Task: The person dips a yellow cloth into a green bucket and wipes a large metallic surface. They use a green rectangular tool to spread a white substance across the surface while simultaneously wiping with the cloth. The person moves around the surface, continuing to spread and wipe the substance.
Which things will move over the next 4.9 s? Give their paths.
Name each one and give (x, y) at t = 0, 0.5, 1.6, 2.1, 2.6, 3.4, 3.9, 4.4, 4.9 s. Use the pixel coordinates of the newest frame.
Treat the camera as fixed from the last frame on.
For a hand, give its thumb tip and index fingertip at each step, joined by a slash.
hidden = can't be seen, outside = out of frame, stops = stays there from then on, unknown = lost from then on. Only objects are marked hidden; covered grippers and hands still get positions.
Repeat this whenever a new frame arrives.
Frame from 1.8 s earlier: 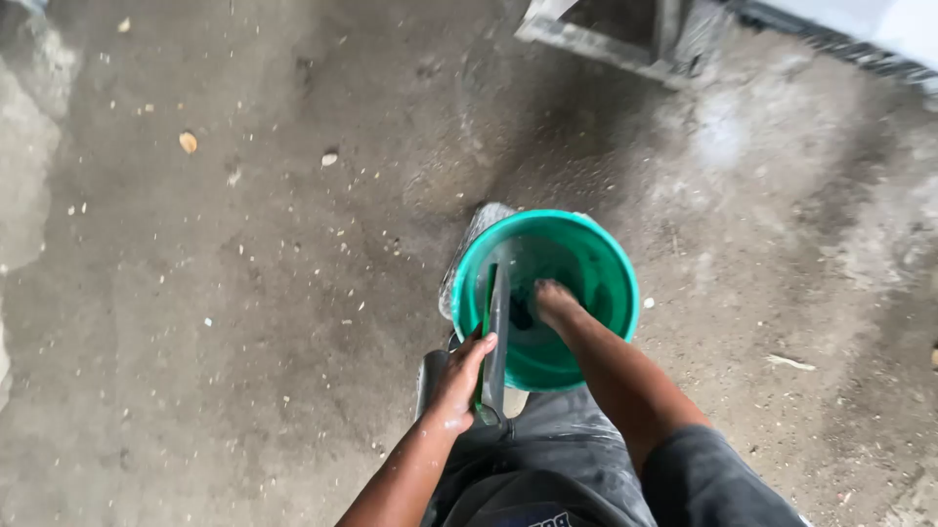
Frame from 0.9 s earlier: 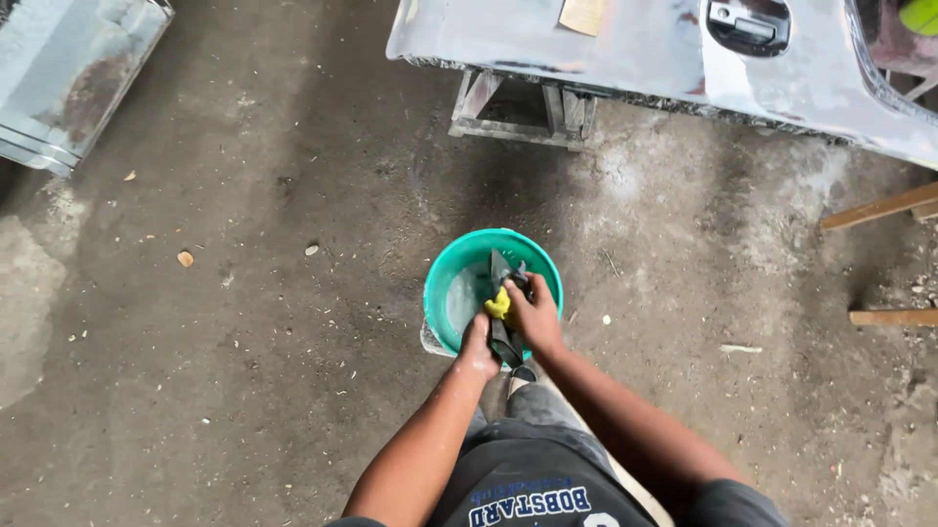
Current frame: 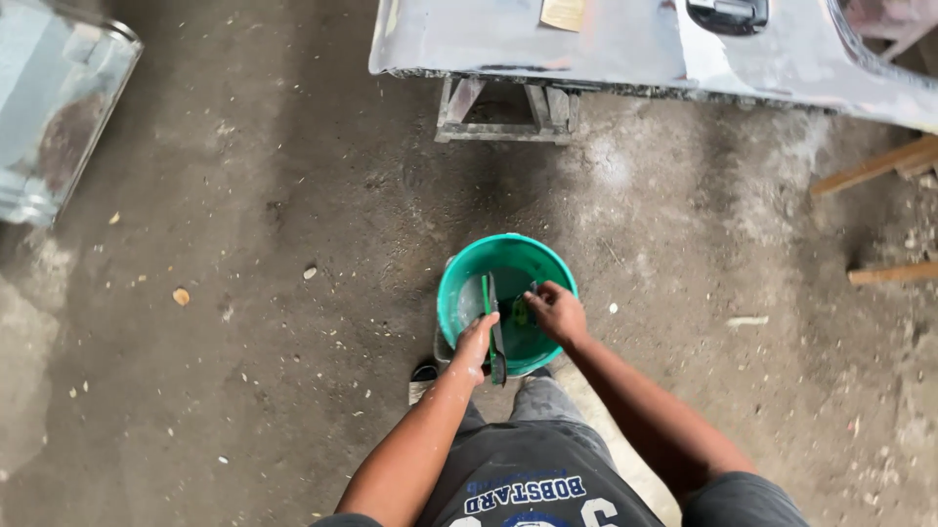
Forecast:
green sanding block: (492, 328) (481, 306) (467, 267) (395, 111) outside outside outside outside outside
yellow and grey cloth: (523, 307) (525, 271) (501, 275) (429, 114) outside outside outside outside outside
left hand: (495, 315)/(498, 315) (486, 291)/(493, 293) (476, 252)/(487, 262) (399, 95)/(412, 107) outside outside outside outside outside
right hand: (526, 295)/(538, 298) (568, 260)/(564, 260) (512, 264)/(517, 272) (434, 113)/(446, 109) outside outside outside outside outside

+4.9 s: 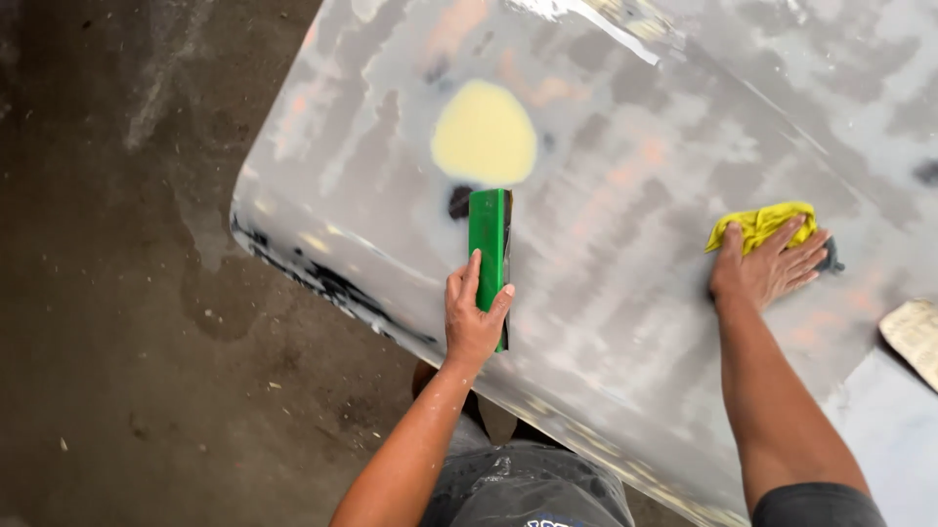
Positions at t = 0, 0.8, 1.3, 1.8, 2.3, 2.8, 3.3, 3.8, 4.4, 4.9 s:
green sanding block: (490, 266) (344, 95) (349, 91) (339, 93) (344, 90) outside (526, 61) (532, 72) (526, 51) (560, 74)
yellow and grey cloth: (774, 234) (449, 18) outside (635, 57) outside (695, 142) stops
left hand: (511, 290)/(477, 253) (368, 130)/(335, 77) (372, 127)/(338, 74) (363, 128)/(330, 75) (364, 128)/(332, 75) (369, 45)/outside (497, 106)/(522, 51) (509, 110)/(521, 47) (501, 95)/(521, 33) (539, 121)/(559, 63)
right hand: (728, 225)/(805, 214) (436, 43)/outside outside (588, 56)/(637, 37) outside (660, 147)/(711, 137) stops

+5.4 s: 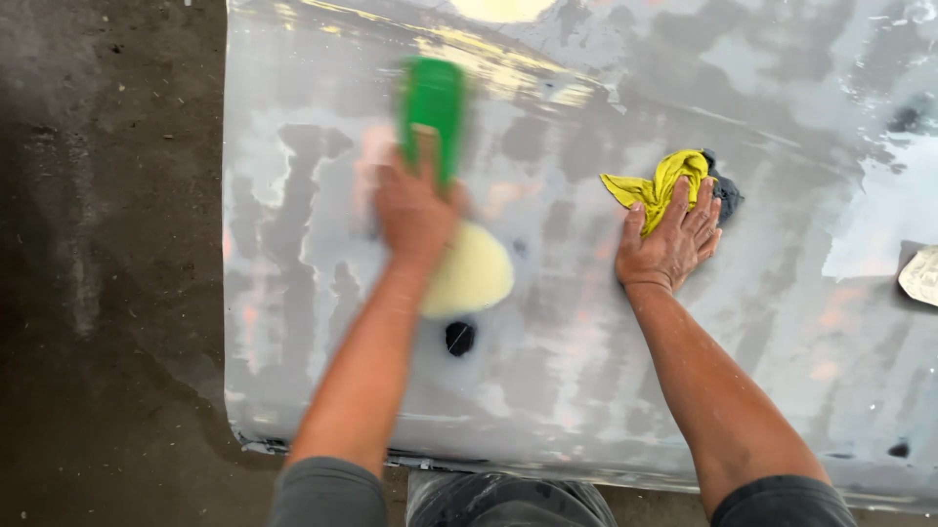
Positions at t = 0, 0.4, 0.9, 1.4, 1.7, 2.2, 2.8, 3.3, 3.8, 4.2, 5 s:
green sanding block: (429, 138) (385, 134) (450, 144) (634, 209) (518, 165) (456, 167) (531, 175) (639, 213) (688, 245) (497, 162) (509, 211)
yellow and grey cloth: (676, 187) (677, 187) (756, 218) (783, 224) (782, 223) (779, 227) (778, 225) (776, 224) (784, 225) (775, 227) (771, 227)
left hand: (456, 187)/(420, 127) (432, 177)/(391, 124) (473, 193)/(447, 137) (617, 258)/(628, 201) (546, 209)/(513, 158) (481, 207)/(446, 159) (548, 220)/(529, 166) (619, 260)/(636, 206) (665, 294)/(685, 239) (527, 204)/(487, 155) (524, 257)/(507, 205)
right hand: (637, 207)/(685, 179) (636, 209)/(685, 179) (705, 239)/(745, 204) (740, 239)/(787, 213) (738, 238)/(784, 210) (733, 244)/(781, 215) (737, 243)/(785, 214) (733, 242)/(780, 213) (734, 241)/(782, 213) (734, 243)/(780, 214) (727, 246)/(776, 213)

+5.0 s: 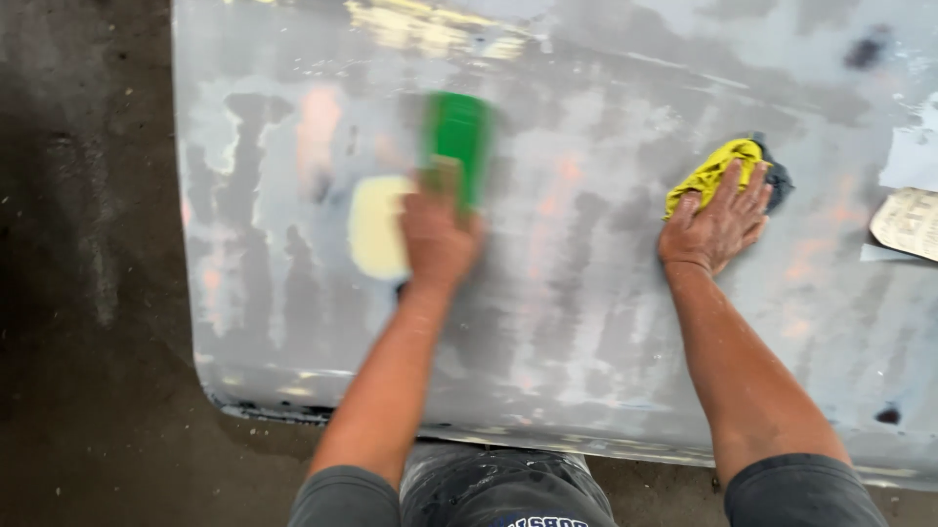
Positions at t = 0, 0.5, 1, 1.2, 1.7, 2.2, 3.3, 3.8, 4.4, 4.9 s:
green sanding block: (451, 167) (222, 240) (239, 338) (210, 361) (166, 351) (80, 204) outside outside outside outside
yellow and grey cloth: (730, 176) (724, 178) (321, 208) (289, 279) (288, 315) (227, 169) outside outside outside (423, 1)
left hand: (473, 215)/(447, 160) (266, 261)/(206, 234) (263, 368)/(224, 331) (224, 399)/(196, 358) (168, 393)/(157, 342) (86, 251)/(73, 192) outside outside outside outside
right hand: (686, 199)/(735, 161) (678, 176)/(733, 152) (306, 245)/(307, 197) (274, 310)/(279, 269) (259, 325)/(281, 294) (189, 176)/(210, 139) outside outside outside outside

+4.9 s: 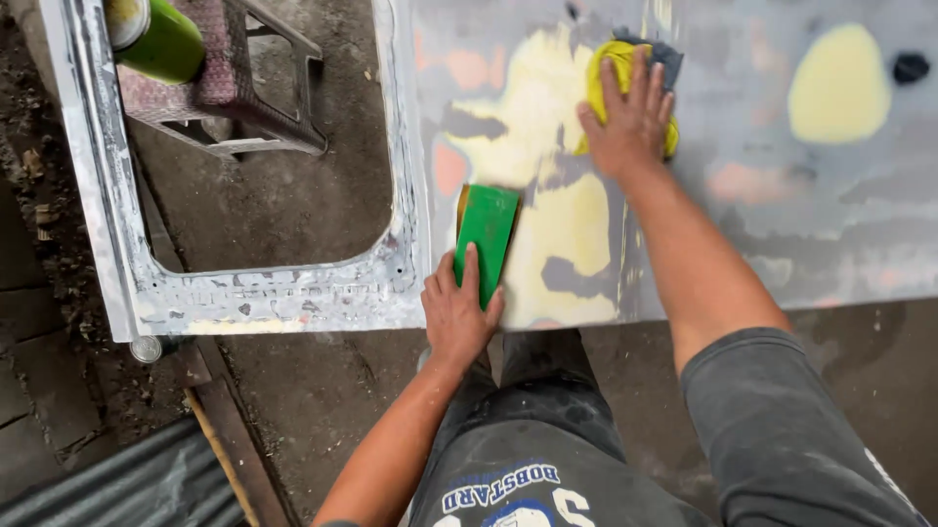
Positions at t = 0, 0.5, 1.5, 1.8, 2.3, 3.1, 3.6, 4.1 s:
green sanding block: (481, 252) (474, 221) (436, 161) (442, 164) (466, 178) (434, 340) (498, 122) (500, 254)
yellow and grey cloth: (630, 91) (568, 283) (522, 140) outside (550, 227) (467, 198) (672, 178) (670, 180)
left hand: (498, 293)/(469, 246) (492, 265)/(463, 215) (476, 183)/(423, 156) (477, 187)/(426, 159) (491, 217)/(452, 169) (436, 386)/(423, 335) (512, 167)/(486, 109) (491, 295)/(498, 243)
right hand: (577, 120)/(598, 74) (548, 323)/(537, 286) (537, 189)/(502, 164) outside (536, 280)/(520, 248) (441, 246)/(424, 209) (631, 207)/(656, 175) (629, 209)/(654, 175)

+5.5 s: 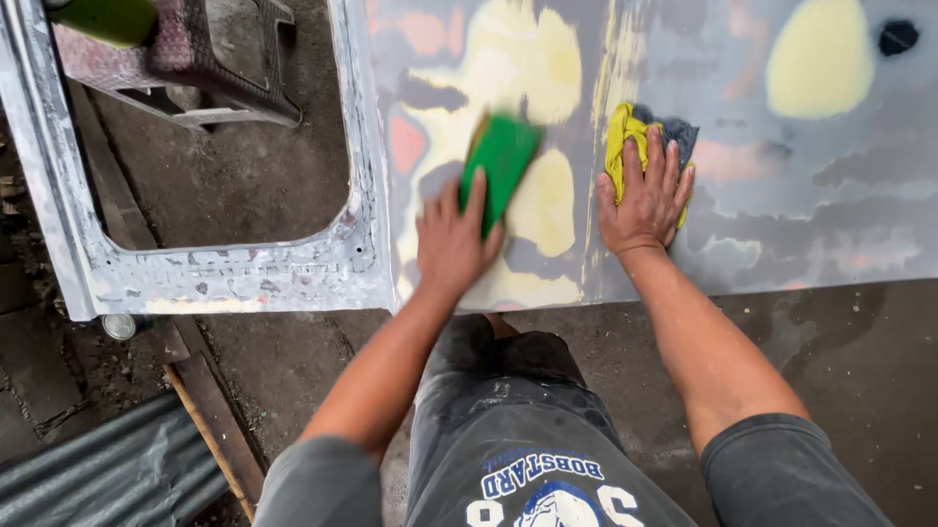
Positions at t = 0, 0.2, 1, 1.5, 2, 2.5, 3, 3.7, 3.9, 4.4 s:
green sanding block: (488, 181) (489, 152) (472, 265) (465, 133) (468, 139) (482, 256) (475, 292) (476, 291) (467, 138) (473, 266)
left hand: (499, 225)/(478, 170) (500, 212)/(477, 153) (474, 312)/(462, 257) (484, 177)/(454, 121) (480, 182)/(457, 129) (479, 289)/(481, 245) (476, 328)/(473, 282) (476, 325)/(477, 280) (481, 181)/(465, 126) (474, 303)/(471, 256)

